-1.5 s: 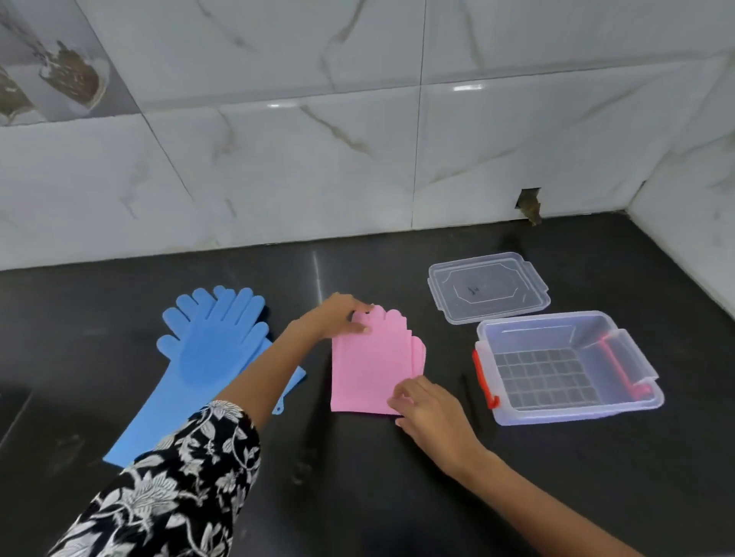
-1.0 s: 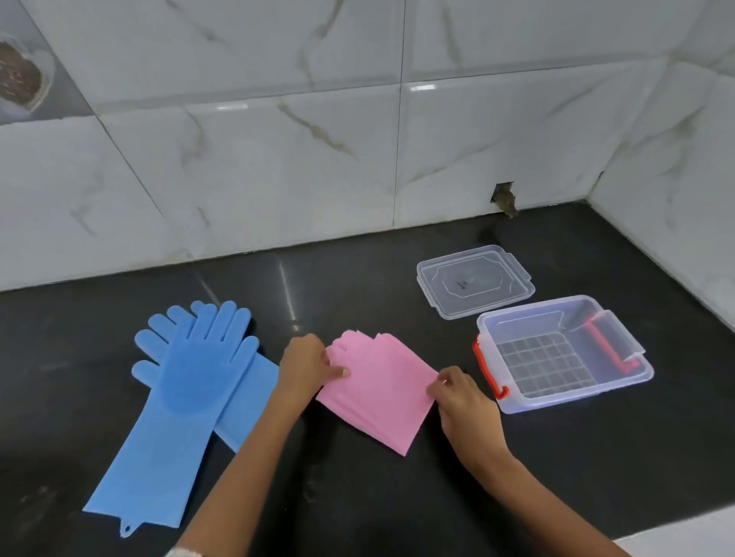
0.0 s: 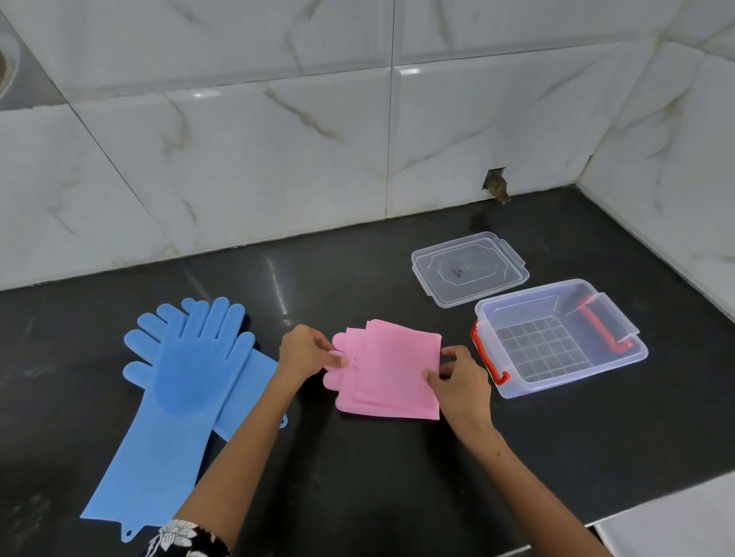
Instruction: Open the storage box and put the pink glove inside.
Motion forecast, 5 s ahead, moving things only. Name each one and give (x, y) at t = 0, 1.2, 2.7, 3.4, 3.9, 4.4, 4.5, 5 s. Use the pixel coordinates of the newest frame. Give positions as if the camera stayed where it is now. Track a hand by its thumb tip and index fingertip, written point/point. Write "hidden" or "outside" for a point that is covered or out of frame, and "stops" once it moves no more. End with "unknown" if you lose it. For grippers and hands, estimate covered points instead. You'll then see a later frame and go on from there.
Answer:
folded pink rubber gloves: (387, 370) (385, 365) (540, 332) (540, 335) (537, 340) (517, 346) stops
left hand: (345, 360)/(333, 356) (337, 356)/(335, 343) (508, 334)/(509, 325) (551, 350)/(546, 313) (532, 375)/(521, 349) (493, 345)/(487, 330) (493, 346)/(483, 330) (523, 357)/(491, 340)
right hand: (424, 369)/(442, 352) (421, 360)/(432, 332) (583, 322)/(579, 282) (581, 328)/(566, 302) (584, 344)/(553, 314) (576, 351)/(546, 324) (573, 349)/(549, 324) (546, 367)/(560, 340)

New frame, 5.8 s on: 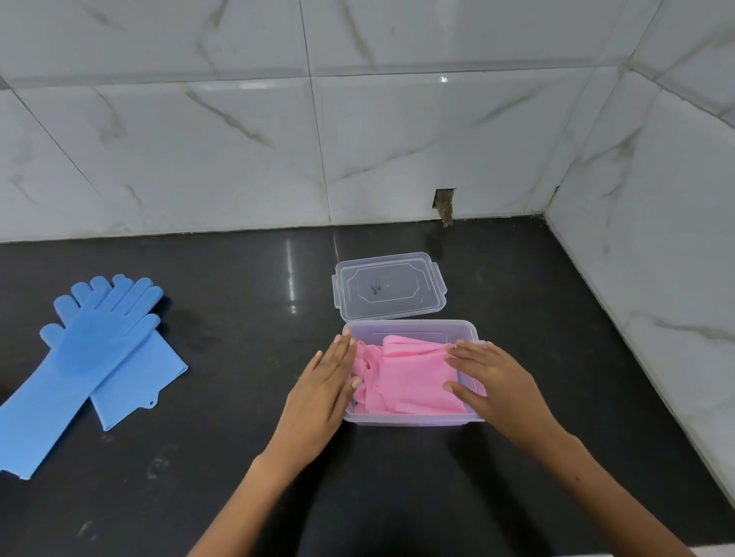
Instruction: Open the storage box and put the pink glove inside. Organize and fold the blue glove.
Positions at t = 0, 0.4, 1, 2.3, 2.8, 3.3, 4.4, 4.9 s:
blue silicone glove: (75, 368) (75, 368) (75, 368) (73, 380) (216, 403) (209, 408) (194, 412) (194, 412)
blue silicone glove: (133, 371) (133, 371) (133, 371) (133, 371) (133, 371) (133, 371) (122, 349) (175, 322)
clear storage box with red handles: (412, 374) (462, 362) (489, 356) stops
left hand: (356, 377)/(356, 335) (409, 361)/(407, 323) (303, 370)/(305, 345) (15, 403)/(30, 393) (182, 436)/(183, 410) (179, 439)/(179, 415) (55, 347)/(59, 338) (90, 286)/(87, 275)
right hand: (446, 386)/(446, 357) (505, 365)/(493, 337) (334, 354)/(330, 341) (119, 350)/(128, 339) (255, 367)/(259, 353) (253, 372)/(258, 355) (152, 338)/(156, 351) (188, 297)/(189, 292)

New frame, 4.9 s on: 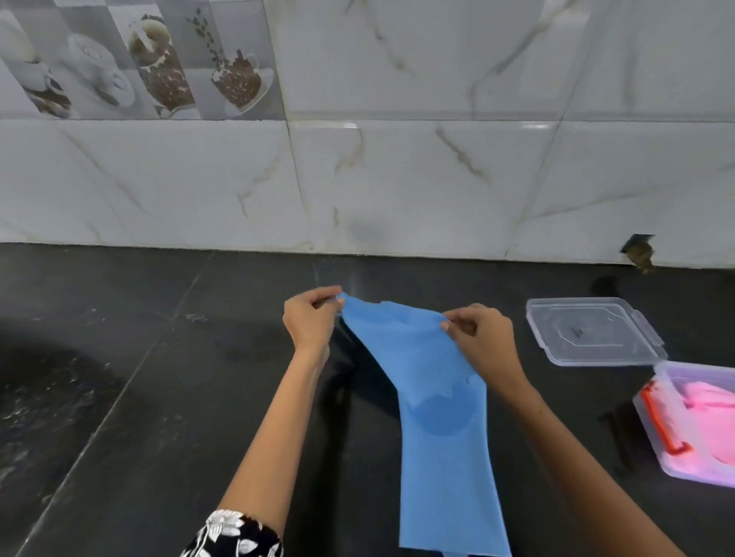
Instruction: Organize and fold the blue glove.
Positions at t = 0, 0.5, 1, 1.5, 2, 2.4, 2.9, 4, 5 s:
blue silicone glove: (413, 345) (551, 450) (549, 453) (552, 441) (555, 448) (560, 447) (566, 450) (574, 457) (447, 438)
left hand: (341, 301)/(337, 290) (497, 392)/(493, 377) (494, 398)/(493, 389) (500, 386)/(500, 377) (504, 388)/(503, 381) (550, 424)/(530, 380) (554, 457)/(542, 415) (581, 383)/(573, 386) (416, 390)/(405, 384)
right hand: (444, 323)/(441, 317) (607, 479)/(605, 466) (603, 488)/(601, 481) (602, 480)/(606, 470) (608, 489)/(612, 480) (613, 485)/(615, 477) (649, 531)/(651, 524) (633, 521)/(638, 510) (482, 456)/(486, 450)

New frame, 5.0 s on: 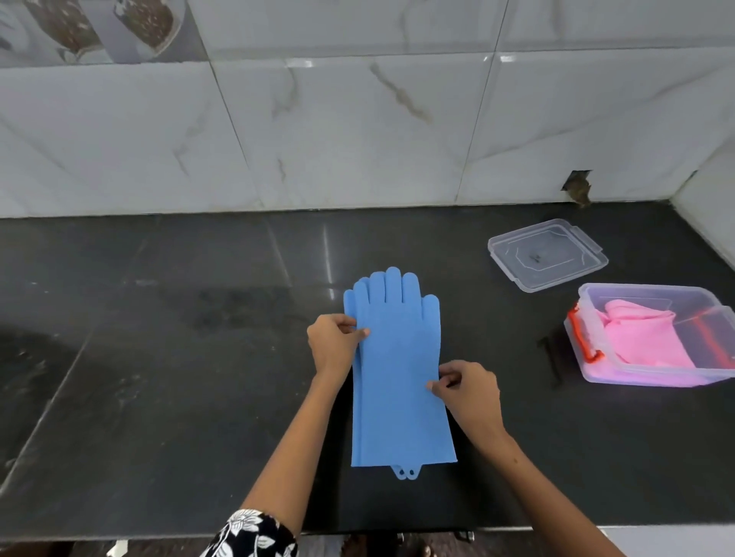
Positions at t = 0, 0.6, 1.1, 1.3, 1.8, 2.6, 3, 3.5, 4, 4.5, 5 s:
blue silicone glove: (356, 396) hidden hidden hidden hidden hidden hidden hidden (392, 344) (388, 343) (381, 343)
blue silicone glove: (399, 370) (392, 373) (392, 370) (393, 369) (393, 369) (393, 369) (393, 369) (394, 369) (392, 344) (388, 343) (381, 342)
left hand: (369, 330)/(359, 326) (358, 325)/(347, 324) (355, 312)/(349, 311) (349, 314)/(348, 317) (363, 346)/(353, 341) (370, 419)/(358, 408) (343, 396)/(349, 377) (346, 405)/(373, 387) (353, 353)/(351, 368) (350, 357)/(353, 367) (340, 356)/(346, 372)
right hand: (429, 382)/(433, 376) (420, 357)/(422, 360) (423, 313)/(425, 310) (420, 307)/(423, 302) (423, 343)/(435, 329) (439, 418)/(440, 412) (446, 393)/(439, 380) (442, 390)/(423, 382) (434, 357)/(437, 366) (425, 362)/(427, 348) (395, 363)/(390, 323)

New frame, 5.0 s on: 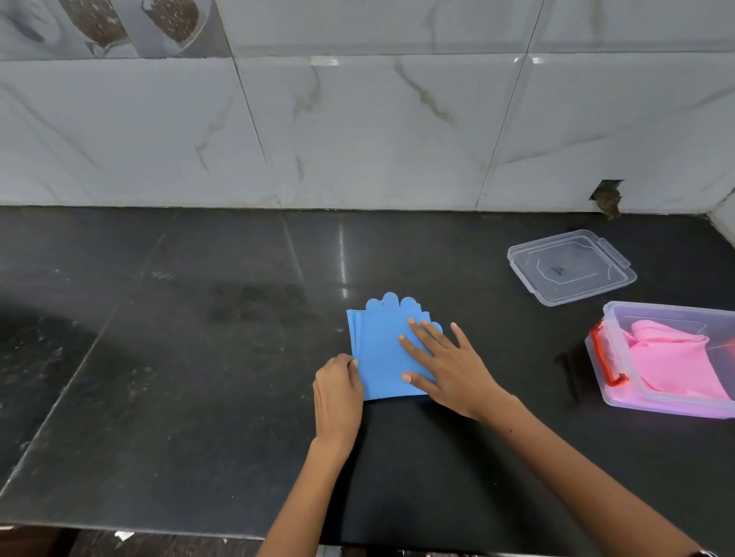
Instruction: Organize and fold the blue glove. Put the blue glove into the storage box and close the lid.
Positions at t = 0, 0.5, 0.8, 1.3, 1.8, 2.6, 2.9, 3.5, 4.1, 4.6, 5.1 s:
blue silicone glove: (390, 350) (392, 350) (394, 349) (406, 346) (414, 345) (408, 344) (406, 343) (407, 345) (444, 337) (636, 328) (697, 351)
blue silicone glove: (390, 350) (392, 350) (394, 349) (406, 346) (414, 345) (407, 344) (406, 343) (407, 345) (444, 336) (641, 328) (702, 352)
left hand: (348, 362)/(354, 379) (366, 347)/(375, 325) (373, 342)/(378, 324) (384, 343)/(379, 335) (393, 337)/(402, 322) (379, 347)/(367, 326) (379, 346)/(373, 321) (380, 353)/(374, 319) (410, 336)/(406, 297) (608, 325)/(595, 278) (692, 354)/(661, 313)
right hand: (404, 373)/(401, 330) (407, 373)/(401, 335) (409, 378)/(404, 356) (438, 381)/(426, 373) (443, 373)/(442, 364) (443, 345)/(459, 328) (433, 352)/(450, 324) (435, 353)/(451, 325) (477, 343)/(495, 309) (707, 336)/(713, 298) outside

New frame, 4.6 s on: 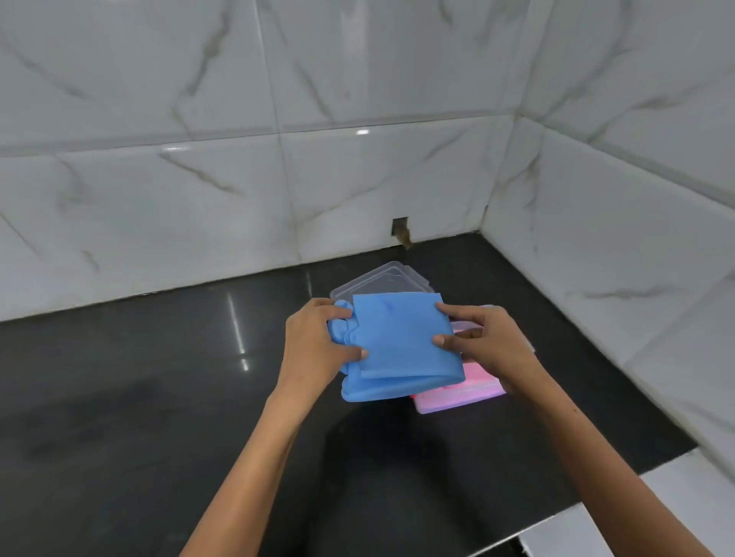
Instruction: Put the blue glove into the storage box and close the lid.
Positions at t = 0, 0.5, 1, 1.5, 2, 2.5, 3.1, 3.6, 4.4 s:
blue silicone glove: (400, 343) (462, 346) (459, 348) (456, 354) (448, 358) (444, 351) stops
blue silicone glove: (400, 343) (462, 346) (459, 348) (456, 354) (448, 358) (444, 351) stops
clear storage box with red handles: (469, 370) (469, 370) (469, 370) (469, 370) (469, 370) (451, 349) stops
left hand: (366, 350)/(351, 311) (447, 352)/(423, 324) (440, 348)/(418, 319) (452, 371)/(440, 328) (437, 379)/(433, 337) (421, 354)/(425, 338) (421, 340)/(423, 331) (349, 306)/(348, 295) (360, 322)/(364, 317)
right hand: (434, 338)/(437, 305) (497, 339)/(492, 312) (486, 340)/(477, 306) (492, 372)/(460, 335) (475, 370)/(451, 335) (482, 363)/(460, 350) (475, 364)/(456, 366) (472, 276)/(456, 273) (441, 273)/(433, 262)

